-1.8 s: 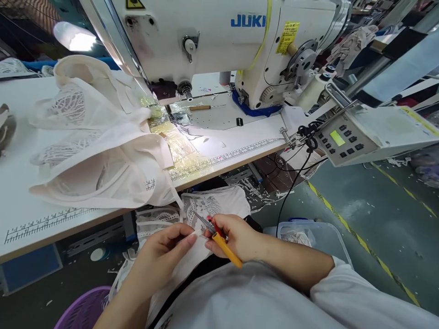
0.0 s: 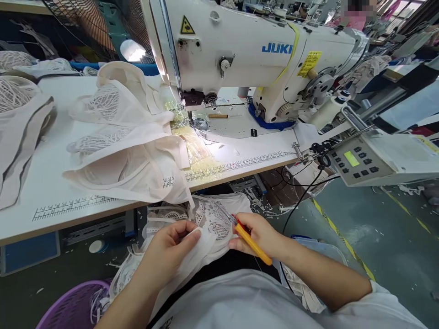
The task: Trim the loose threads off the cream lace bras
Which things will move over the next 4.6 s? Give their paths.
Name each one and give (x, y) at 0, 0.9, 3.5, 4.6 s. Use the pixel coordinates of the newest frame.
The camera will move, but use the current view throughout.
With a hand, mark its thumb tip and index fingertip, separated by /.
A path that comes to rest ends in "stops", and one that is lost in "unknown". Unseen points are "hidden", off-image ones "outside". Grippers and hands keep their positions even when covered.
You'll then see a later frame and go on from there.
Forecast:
yellow and red handled scissors: (244, 235) (222, 240) (145, 152) (222, 266)
cream lace bra: (202, 245) (187, 259) (196, 233) (196, 233)
cream lace bra: (127, 166) (127, 166) (73, 216) (156, 293)
left hand: (203, 230)/(199, 238) (195, 233)/(195, 238) unknown
right hand: (224, 250)/(239, 240) (203, 247)/(209, 236) (132, 165)/(139, 162) (227, 274)/(227, 267)

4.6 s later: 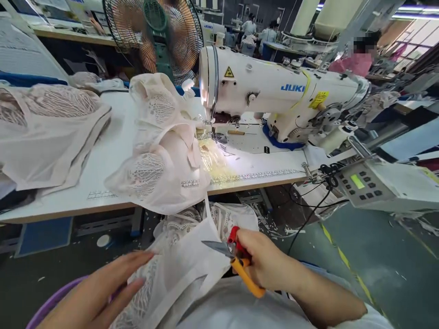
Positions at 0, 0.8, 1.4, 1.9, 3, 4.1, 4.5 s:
yellow and red handled scissors: (237, 259) (249, 270) (255, 232) (245, 228) (233, 233) (247, 238) (246, 238)
cream lace bra: (182, 270) (193, 297) (201, 281) (195, 285) (211, 251) stops
left hand: (163, 262)/(173, 246) (207, 251)/(202, 271) (213, 244)/(199, 261) (207, 249)/(194, 264) (218, 249)/(226, 251) (202, 235)/(189, 210) (202, 235)/(192, 211)
right hand: (240, 267)/(242, 259) (234, 288)/(237, 277) (251, 253)/(254, 245) (242, 251)/(251, 233) (231, 250)/(236, 236) (229, 244)/(239, 242) (230, 240)/(237, 239)

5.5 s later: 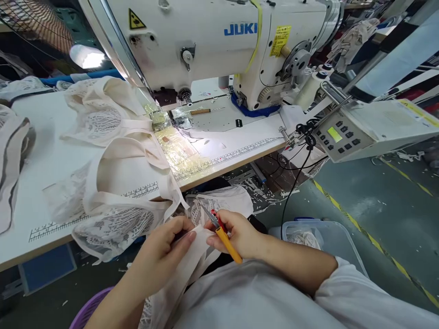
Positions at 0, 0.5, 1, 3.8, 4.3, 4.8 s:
yellow and red handled scissors: (221, 232) (229, 237) (235, 244) (267, 175) (151, 176) (202, 282)
cream lace bra: (195, 256) (196, 258) (198, 256) (178, 256) stops
cream lace bra: (117, 194) (117, 194) (117, 194) (117, 194) (113, 207) (150, 290)
left hand: (195, 232)/(193, 243) (196, 233)/(196, 239) (197, 231)/(193, 241) (124, 252)/(128, 230) outside/(18, 215) unknown
right hand: (204, 245)/(212, 232) (215, 262)/(226, 240) (223, 268)/(241, 249) (249, 170)/(253, 165) (146, 184)/(152, 179) outside/(199, 305)

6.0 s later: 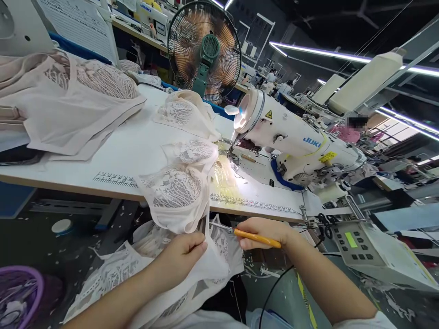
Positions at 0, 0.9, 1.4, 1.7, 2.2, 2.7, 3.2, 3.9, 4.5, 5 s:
yellow and red handled scissors: (247, 235) (244, 235) (257, 257) (257, 261) (261, 259) (265, 250) (254, 248) (249, 286) (258, 278) (240, 262)
cream lace bra: (192, 279) (215, 264) (222, 265) (223, 267) (239, 277) (237, 271) (230, 274) (218, 274) (218, 272) (214, 282)
left hand: (210, 243)/(197, 258) (208, 254)/(214, 260) (212, 244)/(199, 211) (213, 243)/(204, 216) (240, 262)/(236, 265) (241, 252)/(234, 263) (233, 255)/(229, 257) (232, 247)/(221, 255) (230, 245)/(221, 253) (227, 248)/(222, 249)
right hand: (238, 249)/(247, 245) (230, 245)/(233, 248) (239, 262)/(244, 255) (239, 260)/(244, 257) (249, 270)/(252, 261) (253, 260)/(250, 250) (241, 257)/(246, 253) (237, 308)/(249, 291) (238, 280)/(253, 282) (228, 271)/(237, 258)

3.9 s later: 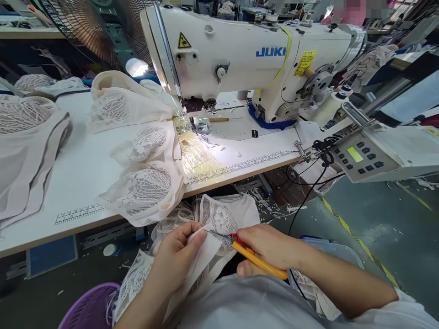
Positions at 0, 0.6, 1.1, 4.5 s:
yellow and red handled scissors: (246, 250) (251, 242) (222, 240) (236, 280)
cream lace bra: (202, 260) (202, 258) (197, 269) (146, 231)
cream lace bra: (145, 175) (145, 175) (145, 175) (195, 255)
left hand: (209, 230)/(204, 240) (205, 230)/(203, 238) (204, 234)/(202, 234) (190, 231)/(203, 225)
right hand: (233, 277)/(248, 253) (228, 254)/(249, 246) (206, 257)/(218, 238) outside/(239, 304)

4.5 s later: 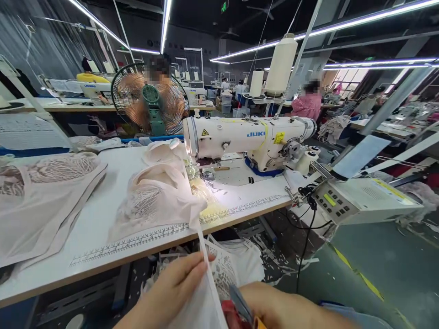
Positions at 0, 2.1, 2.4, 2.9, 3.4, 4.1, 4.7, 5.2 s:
yellow and red handled scissors: (244, 309) (217, 263) (232, 273) (240, 270) (240, 284) (246, 275) (251, 296) (255, 276)
cream lace bra: (202, 302) (190, 305) (196, 303) (201, 302) (220, 303) (211, 292) stops
left hand: (204, 263)/(213, 262) (188, 278)/(199, 287) (186, 274)/(186, 256) (182, 276)/(168, 247) (220, 287)/(223, 299) (217, 268)/(213, 283) (214, 272)/(208, 291) (213, 267)/(208, 284)
right hand: outside (203, 294)/(212, 273) (213, 283)/(224, 275) (222, 274)/(223, 270) (230, 289)/(236, 285) (234, 303)/(242, 288) (242, 322)/(255, 305) (235, 294)/(251, 286)

